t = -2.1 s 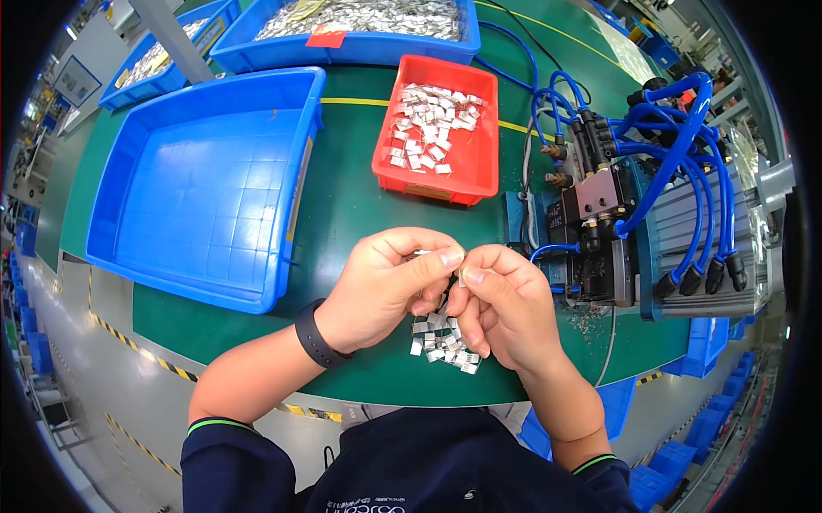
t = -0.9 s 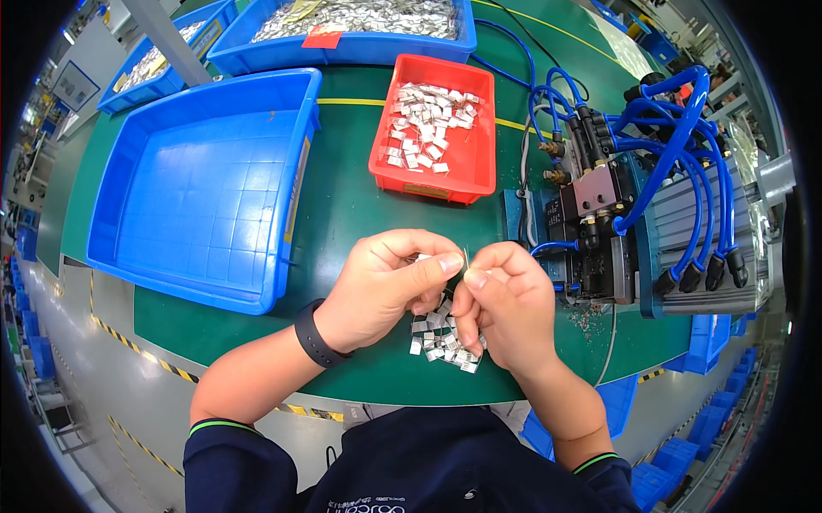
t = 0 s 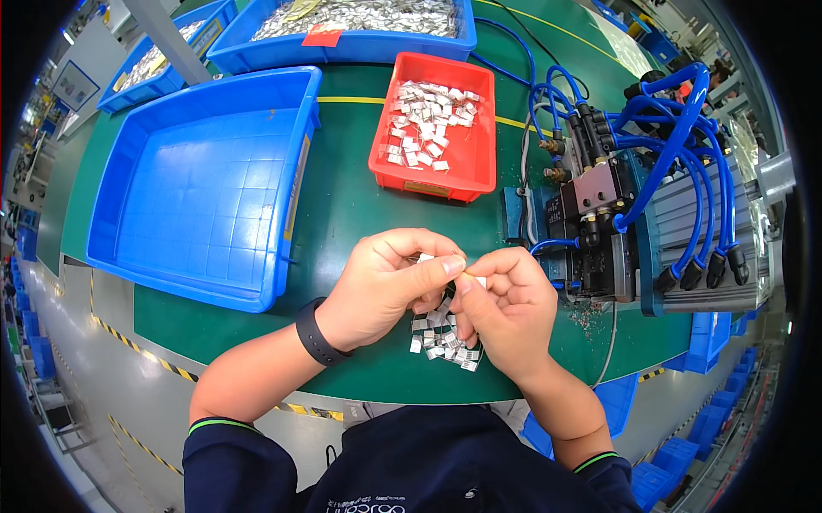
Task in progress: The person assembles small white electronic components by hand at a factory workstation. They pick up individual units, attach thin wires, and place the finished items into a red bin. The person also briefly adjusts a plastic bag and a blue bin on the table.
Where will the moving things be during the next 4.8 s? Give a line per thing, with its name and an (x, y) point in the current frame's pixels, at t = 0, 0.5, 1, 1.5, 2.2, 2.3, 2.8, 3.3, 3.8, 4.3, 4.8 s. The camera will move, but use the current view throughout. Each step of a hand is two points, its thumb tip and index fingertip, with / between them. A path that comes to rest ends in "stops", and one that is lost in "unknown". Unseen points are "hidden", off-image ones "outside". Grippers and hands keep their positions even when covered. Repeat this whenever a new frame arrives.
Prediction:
small white component with thin wires: (479, 282) (460, 275) (462, 278) (449, 254) (427, 247) (424, 246) (422, 231) (430, 236) stops
handful of small white components: (424, 259) (422, 257) (422, 256) (384, 255) (341, 311) (345, 313) (349, 303) (353, 297) (356, 317) (370, 310) hidden
left hand: (450, 260)/(455, 264) (448, 259)/(453, 263) (449, 256)/(453, 263) (383, 220)/(395, 204) (332, 278)/(356, 269) (333, 278)/(360, 273) (350, 266)/(367, 267) (350, 268)/(361, 258) (359, 288)/(372, 276) (382, 286)/(389, 278) (509, 436)/(506, 441)
right hand: (464, 282)/(472, 271) (469, 275)/(470, 272) (477, 263)/(465, 276) (455, 255)/(452, 260) (433, 242)/(436, 236) (431, 242)/(435, 235) (428, 234)/(435, 214) (408, 363)/(405, 320) (532, 365)/(534, 345) (565, 349)/(572, 337) (672, 446)/(675, 436)

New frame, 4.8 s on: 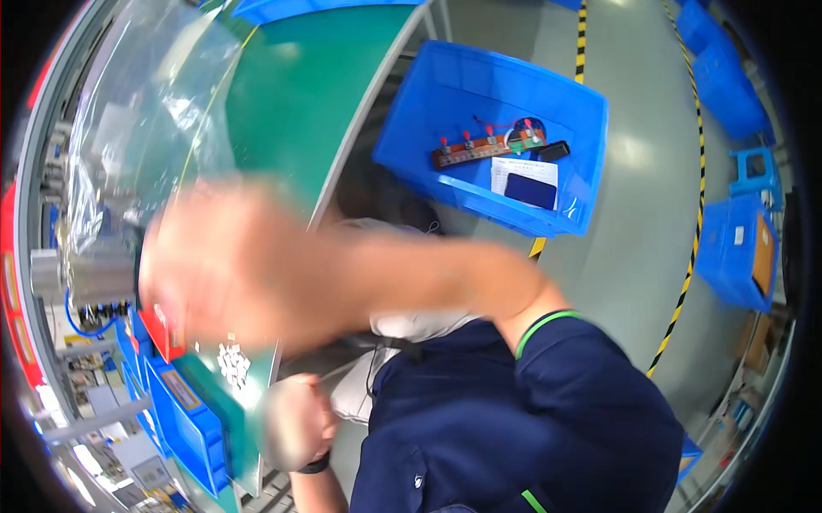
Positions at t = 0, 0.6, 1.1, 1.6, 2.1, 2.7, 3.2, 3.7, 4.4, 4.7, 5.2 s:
small white component with thin wires: (197, 351) (197, 351) (197, 351) (197, 351) (197, 351) (209, 350) (187, 374) (190, 370) (186, 365) stops
handful of small white components: hidden hidden hidden (298, 441) (207, 392) (205, 375) (208, 379) (203, 377) stops
left hand: (298, 383)/(311, 385) (347, 360)/(360, 365) (328, 407)/(343, 399) (277, 435)/(276, 423) (187, 379)/(192, 379) (186, 359)/(190, 356) (194, 364)/(197, 355) (200, 364)/(191, 355) (195, 365)/(200, 354) (185, 358)/(190, 347) (195, 359)/(189, 348)
right hand: (176, 309)/(176, 291) (269, 480)/(263, 465) (300, 451)/(284, 444) (298, 401)/(300, 395) (227, 367)/(221, 356) (212, 344)/(211, 333) (197, 368)/(196, 361) (203, 363)/(197, 361) (192, 360)/(186, 349) (189, 356)/(182, 337) (195, 359)/(205, 356)

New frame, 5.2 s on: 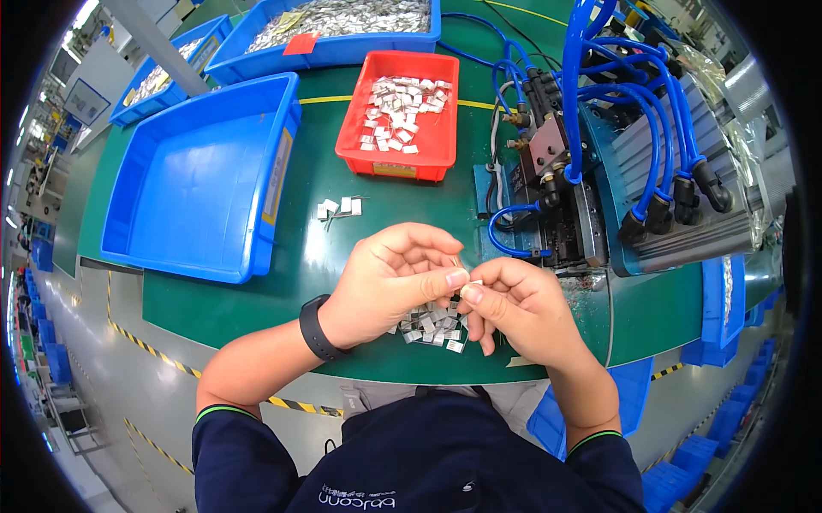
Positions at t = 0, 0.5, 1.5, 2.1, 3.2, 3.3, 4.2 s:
small white component with thin wires: (471, 286) (478, 285) (467, 285) (484, 304) (585, 290) stops
left hand: (451, 274)/(452, 246) (450, 271)/(445, 235) (450, 274)/(443, 234) (454, 296)/(448, 250) (453, 295)/(463, 291) (453, 295)/(464, 291) unknown
right hand: (470, 292)/(462, 291) (473, 293)/(473, 287) (474, 290)/(469, 295) (476, 314)/(480, 311) (586, 281)/(586, 296) stops

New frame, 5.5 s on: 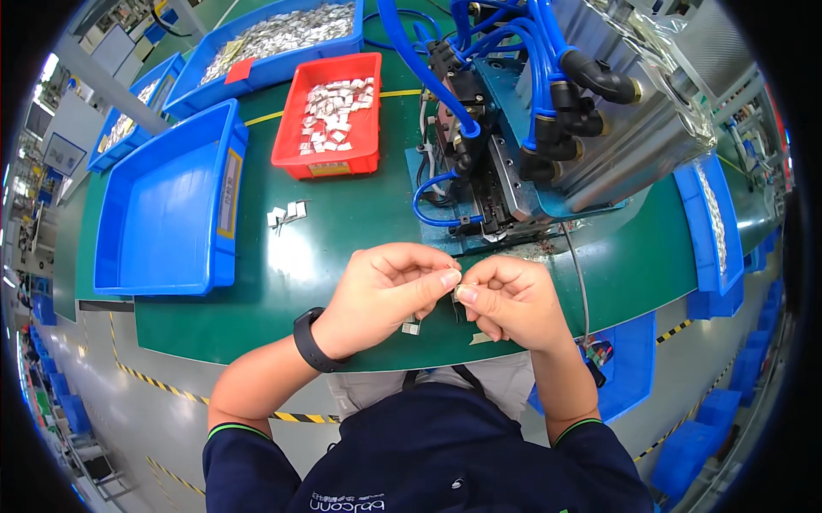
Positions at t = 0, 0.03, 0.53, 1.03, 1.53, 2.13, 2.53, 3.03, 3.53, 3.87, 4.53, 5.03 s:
small white component with thin wires: (457, 292) (457, 292) (459, 292) (448, 284) (440, 300) (448, 281) (454, 283) (458, 297) (459, 292) (470, 288) (505, 297) (499, 302)
blue bin of white components: (712, 224) (712, 224) (712, 224) (703, 205) (697, 213) (689, 238) stops
left hand: (447, 279)/(454, 271) (446, 279)/(454, 271) (444, 278)/(451, 273) (432, 284)/(437, 280) (427, 287)/(429, 285) (451, 264)/(450, 262) (449, 269)/(450, 260) (450, 279)/(459, 278) (445, 275)/(451, 272) (444, 275)/(451, 273) (453, 281)/(457, 265) (480, 287)/(486, 279)
right hand: (468, 292)/(462, 293) (467, 292)/(461, 293) (519, 311)/(535, 293) (711, 233)/(723, 244) (680, 247)/(690, 256) (451, 288)/(463, 266) (455, 282)/(457, 272) (471, 285)/(460, 296) (449, 315)/(477, 279) (460, 292)/(474, 281) (495, 299)/(514, 291) (493, 304)/(509, 294)

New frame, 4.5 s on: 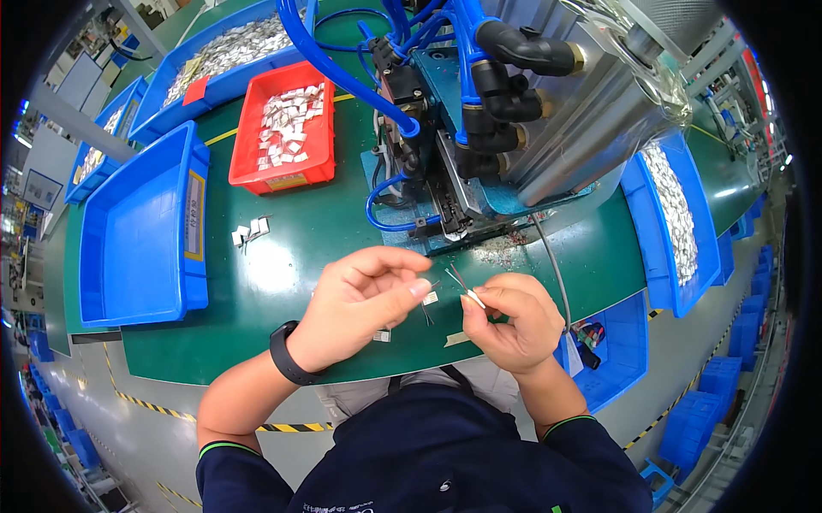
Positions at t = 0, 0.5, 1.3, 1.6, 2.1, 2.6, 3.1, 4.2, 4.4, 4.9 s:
small white component with thin wires: (474, 298) (468, 303) (505, 287) (517, 260) (515, 246) (512, 245) (510, 244) (438, 306) (445, 326) (446, 335)
left hand: (417, 286)/(421, 268) (446, 289)/(453, 280) (457, 305)/(451, 289) (427, 302)/(427, 286) (422, 304)/(426, 293) (421, 305)/(426, 293) (422, 304)/(428, 292) (421, 290)/(432, 289) (435, 309)/(441, 308) (441, 320)/(441, 317)
right hand: (465, 300)/(482, 291) (464, 304)/(477, 294) (499, 288)/(515, 283) (511, 258)/(528, 260) (503, 244)/(521, 250) unknown

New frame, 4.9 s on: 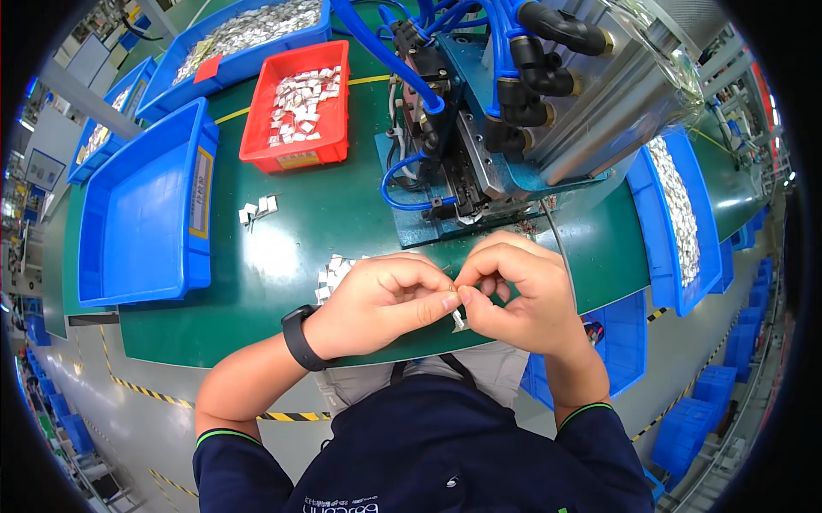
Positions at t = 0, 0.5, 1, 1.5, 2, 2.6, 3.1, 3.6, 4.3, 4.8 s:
small white component with thin wires: (457, 318) (457, 321) (458, 333) (455, 303) (456, 298) (450, 299) (445, 302) (451, 295) (426, 300) hidden
left hand: (452, 303)/(452, 300) (451, 306)/(449, 303) (450, 315)/(451, 315) (441, 292)/(448, 289) (441, 288)/(447, 285) (436, 291)/(441, 287) (436, 290)/(438, 287) (437, 296)/(442, 283) (413, 288)/(416, 290) (418, 273)/(421, 272)
right hand: (465, 293)/(471, 281) (463, 295)/(470, 284) (481, 281)/(490, 269) (453, 309)/(462, 299) (461, 302)/(463, 301) (455, 301)/(458, 307) (452, 307)/(460, 301) (449, 299)/(467, 293) (441, 315)/(448, 311) (708, 258)/(707, 254)

